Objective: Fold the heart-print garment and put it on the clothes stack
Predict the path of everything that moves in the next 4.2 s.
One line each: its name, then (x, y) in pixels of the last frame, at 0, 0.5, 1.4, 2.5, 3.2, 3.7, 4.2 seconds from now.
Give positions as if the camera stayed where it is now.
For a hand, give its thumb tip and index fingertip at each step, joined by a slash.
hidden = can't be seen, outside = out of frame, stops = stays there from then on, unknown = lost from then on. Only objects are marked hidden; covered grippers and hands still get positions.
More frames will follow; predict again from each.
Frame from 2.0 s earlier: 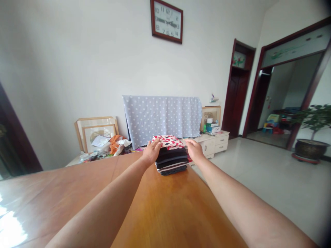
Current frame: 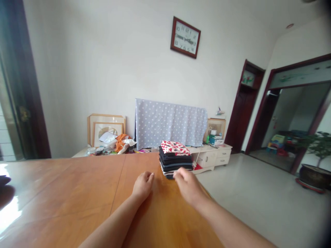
left hand: (154, 174)/(153, 178) (140, 188)/(138, 193) outside outside outside unknown
right hand: (176, 173)/(176, 181) (151, 239)/(152, 244) (151, 232)/(153, 245) (128, 232)/(132, 243) outside unknown

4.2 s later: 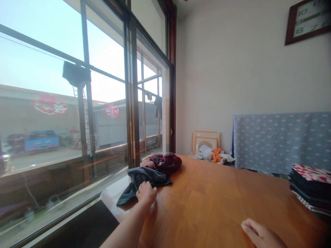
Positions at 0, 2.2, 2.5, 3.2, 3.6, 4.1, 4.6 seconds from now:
dark gray garment: (141, 180) (210, 223) (224, 224) (224, 230) (225, 228) (230, 224) (236, 238)
left hand: (154, 188)/(150, 185) (241, 221)/(243, 227) (220, 194)/(221, 194) (240, 212)/(244, 214) (235, 208)/(238, 213) (194, 183)/(197, 182) (196, 182)/(192, 180)
right hand: (243, 226)/(249, 236) (248, 211)/(248, 221) (282, 208)/(275, 208) (251, 210)/(242, 206) (249, 208)/(248, 210) (319, 217)/(314, 214) (317, 214)/(327, 213)

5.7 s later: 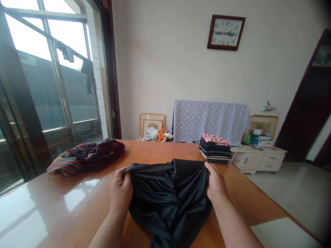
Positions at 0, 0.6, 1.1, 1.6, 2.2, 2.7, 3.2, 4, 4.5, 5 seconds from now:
dark gray garment: (169, 196) (170, 204) (170, 199) (171, 202) (168, 204) (170, 204) (173, 198) (168, 197) (167, 200) (163, 201)
left hand: (130, 171)/(129, 168) (164, 193)/(166, 182) (127, 171)/(128, 172) (136, 172)/(130, 165) (159, 186)/(158, 199) (166, 193)/(164, 187) (149, 187)/(151, 185) (129, 174)/(124, 171) (155, 189)/(156, 180) (127, 173)/(128, 175)

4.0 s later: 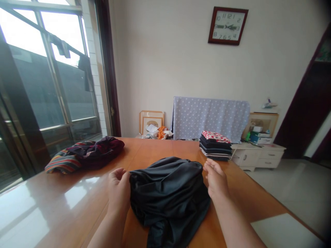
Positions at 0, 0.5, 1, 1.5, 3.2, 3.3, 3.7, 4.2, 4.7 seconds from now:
dark gray garment: (169, 195) (168, 198) (164, 199) (166, 199) (169, 199) (169, 199) (167, 199) (163, 200) (164, 201)
left hand: (128, 172)/(123, 169) (156, 187)/(156, 177) (127, 171)/(127, 174) (129, 168)/(125, 166) (139, 168)/(134, 162) (144, 170)/(141, 166) (153, 185)/(152, 181) (148, 187)/(150, 188) (155, 184)/(151, 191)
right hand: (204, 163)/(207, 160) (179, 191)/(173, 190) (187, 190)/(184, 191) (189, 182)/(184, 183) (208, 163)/(209, 162) (210, 163)/(212, 161) (191, 169)/(190, 169) (180, 201)/(183, 206) (186, 174)/(186, 169)

